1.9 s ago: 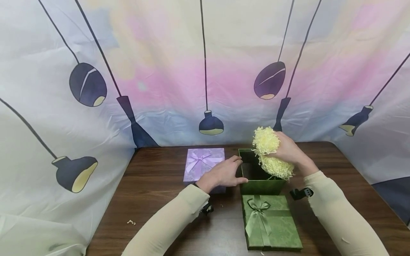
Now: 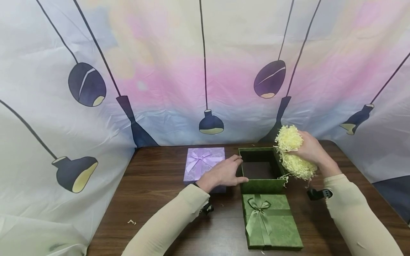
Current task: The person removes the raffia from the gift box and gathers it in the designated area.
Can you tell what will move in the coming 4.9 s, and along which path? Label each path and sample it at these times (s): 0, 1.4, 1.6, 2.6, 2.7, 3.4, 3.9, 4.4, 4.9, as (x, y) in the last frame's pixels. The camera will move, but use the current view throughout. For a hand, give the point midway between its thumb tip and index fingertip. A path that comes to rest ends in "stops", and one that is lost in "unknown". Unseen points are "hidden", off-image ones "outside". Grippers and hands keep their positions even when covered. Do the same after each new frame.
bunch of yellow raffia: (293, 153) (301, 162) (303, 164) (303, 176) (303, 176) (303, 178) (302, 179) (303, 181) (303, 182)
right hand: (285, 142) (290, 151) (291, 154) (294, 163) (294, 163) (293, 166) (292, 168) (291, 170) (290, 171)

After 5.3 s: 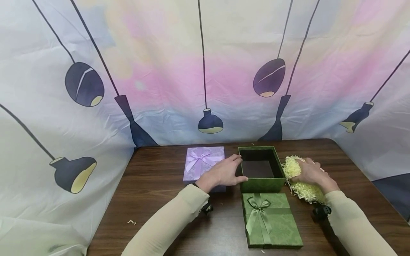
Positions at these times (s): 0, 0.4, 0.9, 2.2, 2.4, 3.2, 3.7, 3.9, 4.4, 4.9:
left hand: (240, 169) (240, 169) (240, 169) (239, 169) (238, 168) (220, 166) (212, 164) (210, 164) (206, 165) (201, 165)
right hand: (289, 171) (290, 170) (289, 171) (287, 165) (288, 164) (284, 155) (274, 153) (271, 152) (261, 153) (256, 154)

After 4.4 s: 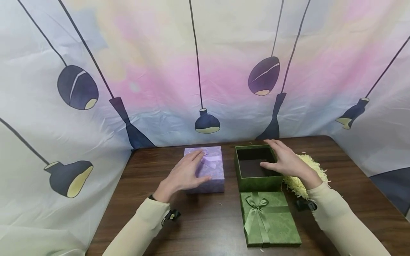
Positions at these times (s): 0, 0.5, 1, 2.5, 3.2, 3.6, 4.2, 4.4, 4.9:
left hand: (203, 165) (198, 166) (194, 167) (187, 168) (185, 169) stops
right hand: (258, 152) (252, 153) (243, 156) (222, 164) (215, 166) (213, 167) stops

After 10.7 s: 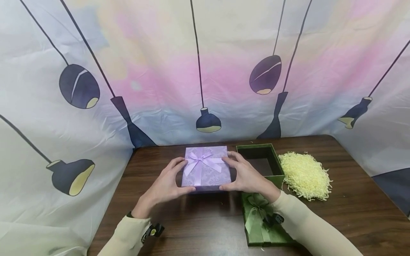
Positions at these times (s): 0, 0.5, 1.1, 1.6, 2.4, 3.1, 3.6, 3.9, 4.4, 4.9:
purple gift box lid with bow: (206, 166) (206, 170) (207, 173) (208, 177) (208, 183) (209, 187) (208, 194) (209, 199) (209, 206) (209, 211)
left hand: (186, 175) (186, 179) (187, 184) (188, 187) (187, 193) (188, 199) (187, 207) (187, 213) (187, 221) (188, 224)
right hand: (216, 173) (217, 176) (218, 180) (219, 183) (220, 189) (221, 194) (220, 201) (220, 205) (221, 212) (221, 214)

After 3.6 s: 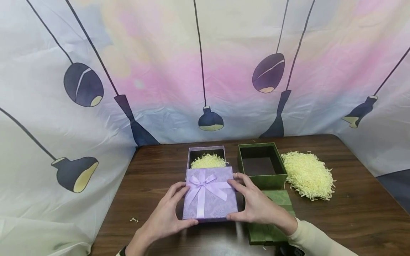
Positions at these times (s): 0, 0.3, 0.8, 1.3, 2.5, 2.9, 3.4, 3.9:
purple gift box lid with bow: (210, 193) (211, 197) (211, 204) (211, 209) (210, 215) stops
left hand: (189, 205) (189, 211) (189, 219) (190, 222) (188, 227) stops
right hand: (222, 199) (222, 204) (223, 210) (222, 213) (219, 219) stops

